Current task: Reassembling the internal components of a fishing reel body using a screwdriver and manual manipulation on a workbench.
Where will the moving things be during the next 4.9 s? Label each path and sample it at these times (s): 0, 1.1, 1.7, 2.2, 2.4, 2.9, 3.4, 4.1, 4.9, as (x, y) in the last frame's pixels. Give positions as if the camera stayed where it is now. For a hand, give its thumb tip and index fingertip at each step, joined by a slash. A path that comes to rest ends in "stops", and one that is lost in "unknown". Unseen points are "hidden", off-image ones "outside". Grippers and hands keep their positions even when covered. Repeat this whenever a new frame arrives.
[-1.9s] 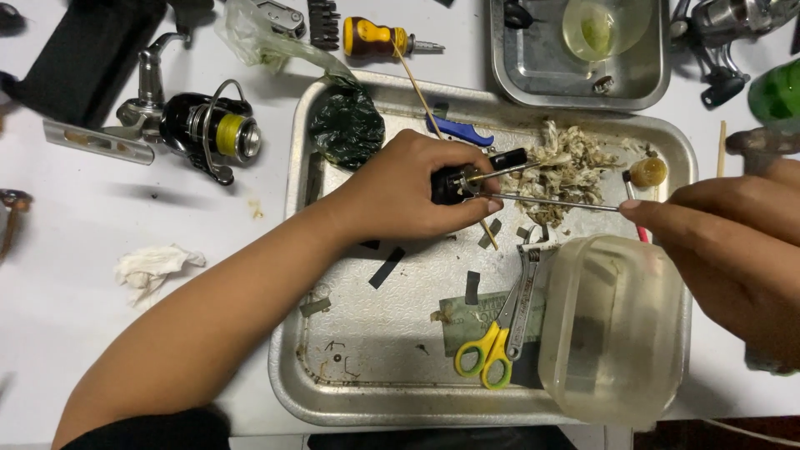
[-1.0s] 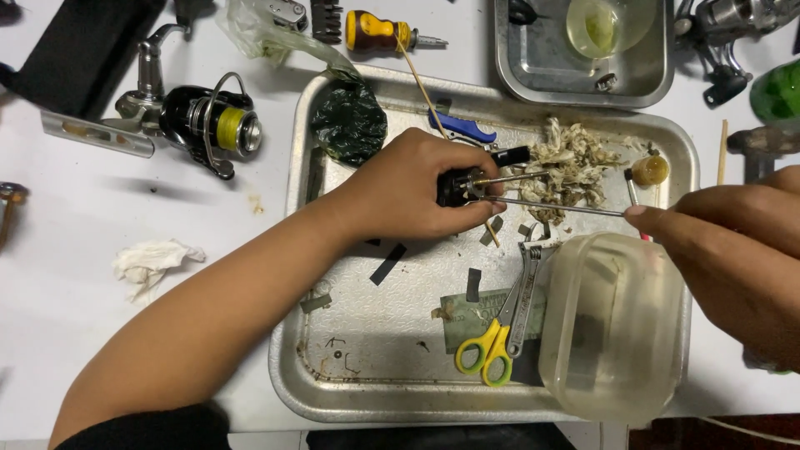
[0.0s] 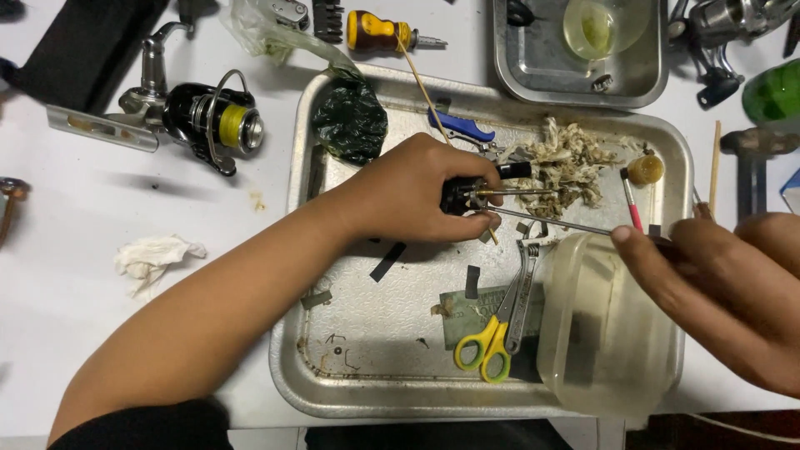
black fishing reel body: (462, 195) (475, 224) (476, 222) (476, 218) (476, 219) (481, 217) (493, 220) (494, 225) (494, 230)
long thin screwdriver with red collar: (610, 233) (595, 268) (588, 262) (587, 258) (576, 261) (582, 261) (626, 254) (614, 257) (606, 254)
left hand: (491, 223)/(496, 200) (479, 246)/(514, 201) (460, 225)/(512, 184) (465, 183)/(511, 172) (472, 184)/(511, 175) (490, 174)/(517, 174) (521, 232)/(516, 189) (518, 234)/(504, 198) (515, 232)/(488, 211)
right hand: (686, 238)/(624, 220) (652, 302)/(605, 266) (631, 285)/(588, 265) (634, 273)/(581, 254) (625, 297)/(581, 265) (610, 295)/(581, 253) (667, 290)/(636, 244) (652, 289)/(624, 249) (647, 281)/(614, 250)

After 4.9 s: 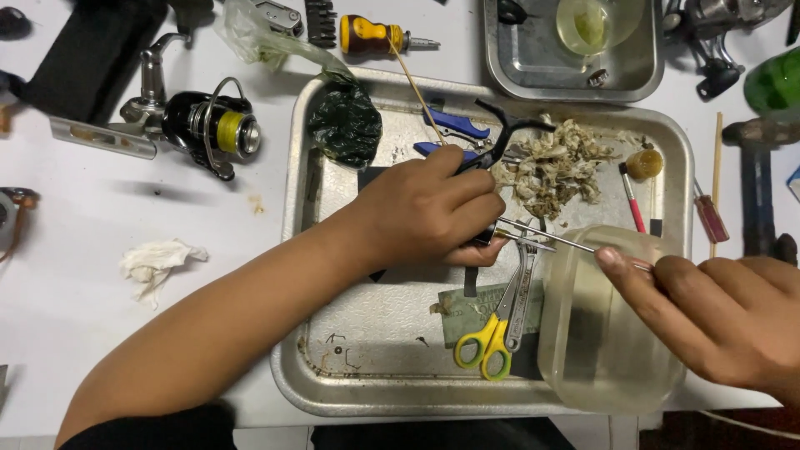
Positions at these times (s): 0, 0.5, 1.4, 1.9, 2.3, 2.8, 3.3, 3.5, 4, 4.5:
black fishing reel body: (482, 231) (479, 232) (476, 235) (478, 228) (475, 221) (476, 220) (474, 219) (472, 218) (466, 215) (466, 216)
long thin screwdriver with red collar: (598, 252) (594, 258) (587, 263) (613, 258) (591, 254) stops
left hand: (503, 233)/(476, 213) (501, 234)/(470, 221) (494, 211)/(462, 228) (501, 228)/(474, 206) (495, 213)/(471, 196) (494, 228)/(471, 194) (491, 235)/(468, 195) (491, 232)/(468, 195) (482, 221)/(474, 200) (483, 223)/(474, 200)
right hand: (640, 280)/(604, 249) (620, 279)/(592, 251) (615, 288)/(579, 251) (663, 291)/(619, 247) (647, 292)/(601, 254) (638, 294)/(595, 257) (645, 292)/(592, 258) (635, 287)/(588, 256) (617, 279)/(587, 257) (619, 281)/(589, 258)

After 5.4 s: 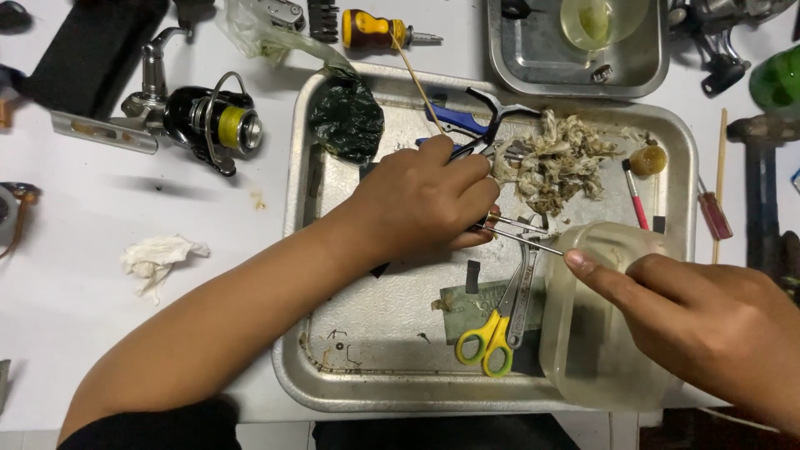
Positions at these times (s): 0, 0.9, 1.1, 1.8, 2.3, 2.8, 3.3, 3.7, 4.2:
long thin screwdriver with red collar: (571, 256) (606, 255) (602, 250) (598, 254) (581, 259) (620, 257) (599, 242) (600, 245) (582, 244)
left hand: (486, 225)/(470, 195) (503, 215)/(478, 204) (500, 218)/(479, 211) (503, 222)/(480, 213) (504, 209)/(468, 221) (512, 218)/(479, 206) (506, 216)/(495, 193) (505, 218)/(490, 196) (497, 213)/(483, 208)
right hand: (637, 285)/(576, 263) (659, 296)/(614, 249) (653, 289)/(610, 241) (663, 284)/(596, 250) (619, 291)/(579, 255) (639, 272)/(594, 237) (637, 266)/(610, 234) (656, 268)/(610, 240) (638, 265)/(576, 236)

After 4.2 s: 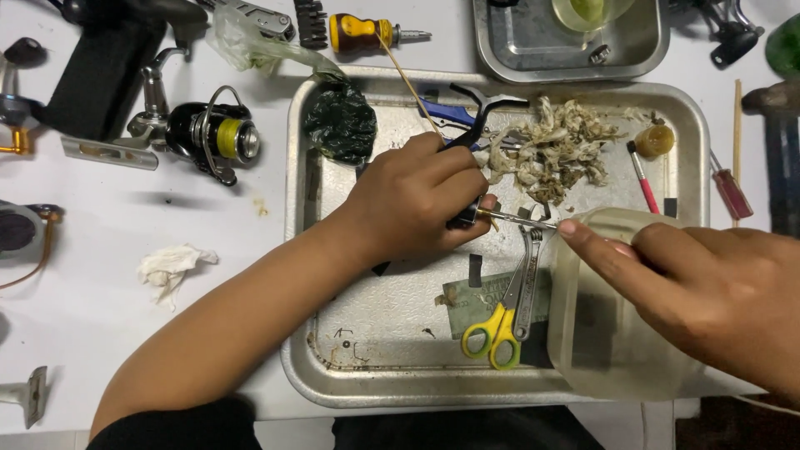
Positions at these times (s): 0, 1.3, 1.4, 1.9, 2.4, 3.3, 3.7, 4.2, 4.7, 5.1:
black fishing reel body: (464, 212) (467, 197) (466, 196) (466, 194) (447, 141) (472, 191) (471, 197) (477, 193) (418, 104) (421, 106)
long thin screwdriver with red collar: (575, 231) (621, 205) (632, 195) (589, 219) (631, 181) hidden hidden hidden (553, 191) (554, 185)
left hand: (487, 205)/(471, 201) (487, 204)/(471, 183) (492, 202)/(474, 180) (486, 209)/(466, 184) (478, 159)/(479, 120) (484, 219)/(485, 168) (481, 226)/(486, 176) (488, 212)/(498, 158) (450, 110)/(450, 77) (453, 112)/(455, 86)
right hand: (636, 250)/(568, 224) (646, 232)/(606, 197) (671, 226)/(630, 187) (642, 233)/(600, 216) (664, 210)/(638, 181) (507, 181)/(519, 184) (516, 189)/(511, 187) (519, 196)/(522, 178) (575, 197)/(570, 197) (582, 218)/(576, 188)

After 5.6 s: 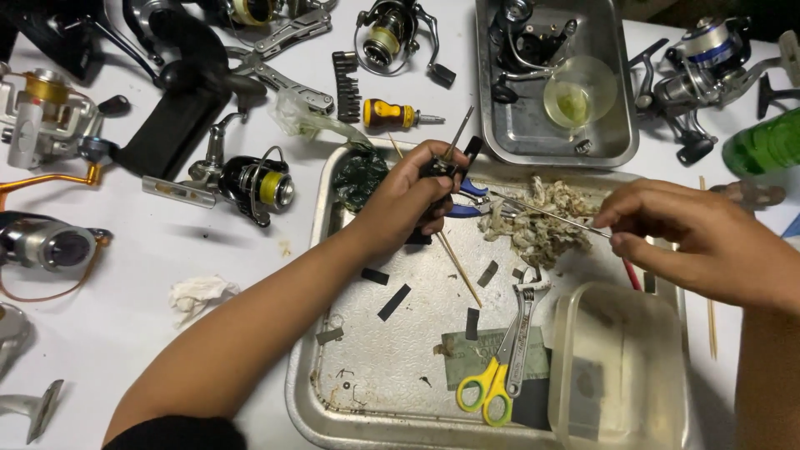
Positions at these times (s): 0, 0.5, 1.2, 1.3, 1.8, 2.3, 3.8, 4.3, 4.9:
black fishing reel body: (439, 172) (445, 198) (446, 210) (444, 211) (450, 230) (451, 234) (449, 232) (449, 232) (458, 254)
long thin screwdriver with red collar: (592, 230) (750, 143) (618, 210) (641, 204) (612, 226) (610, 228) (607, 242) (606, 240) (589, 296)
left hand: (447, 183)/(463, 167) (467, 211)/(474, 196) (483, 223)/(477, 219) (481, 225)/(475, 223) (482, 246)/(479, 243) (480, 251)/(481, 245) (470, 233)/(462, 223) (463, 234)/(457, 224) (471, 241)/(462, 241)
right hand: (620, 245)/(597, 227) (757, 159)/(754, 150) (651, 214)/(689, 172) (693, 207)/(704, 179) (680, 208)/(659, 205) (682, 209)/(660, 207) (664, 240)/(647, 236) (649, 248)/(626, 217) (621, 308)/(608, 289)

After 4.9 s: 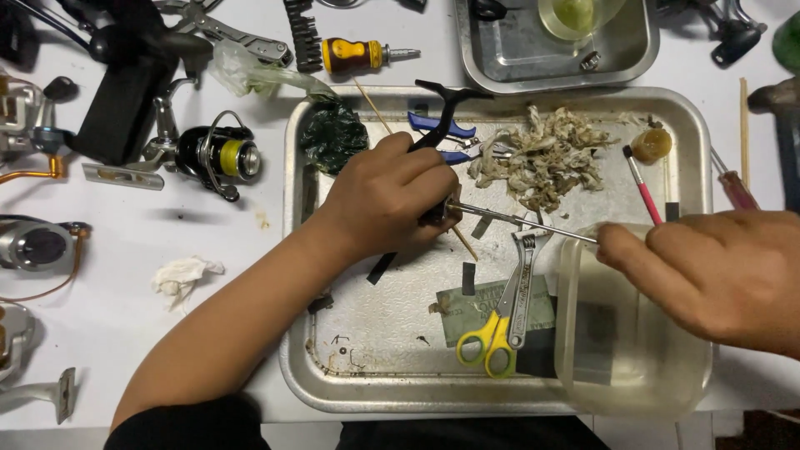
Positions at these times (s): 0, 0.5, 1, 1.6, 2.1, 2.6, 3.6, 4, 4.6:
black fishing reel body: (434, 209) (432, 205) (429, 202) (422, 189) (421, 186) (429, 193) (439, 210) (440, 212) (437, 188)
long thin screwdriver with red collar: (588, 240) (599, 225) (600, 216) (606, 202) (605, 193) (624, 189) (623, 206) (623, 210) (578, 229)
left hand: (449, 192)/(436, 194) (447, 187)/(435, 190) (450, 192)/(433, 185) (449, 193)/(434, 177) (446, 188)/(434, 176) (451, 201)/(437, 178) (447, 201)/(437, 195) (426, 164)/(434, 186) (423, 148)/(418, 183)
right hand: (625, 251)/(609, 230) (613, 243)/(618, 241) (620, 225)/(643, 248) (628, 237)/(644, 183) (633, 210)/(637, 168) (655, 212)/(656, 176) unknown

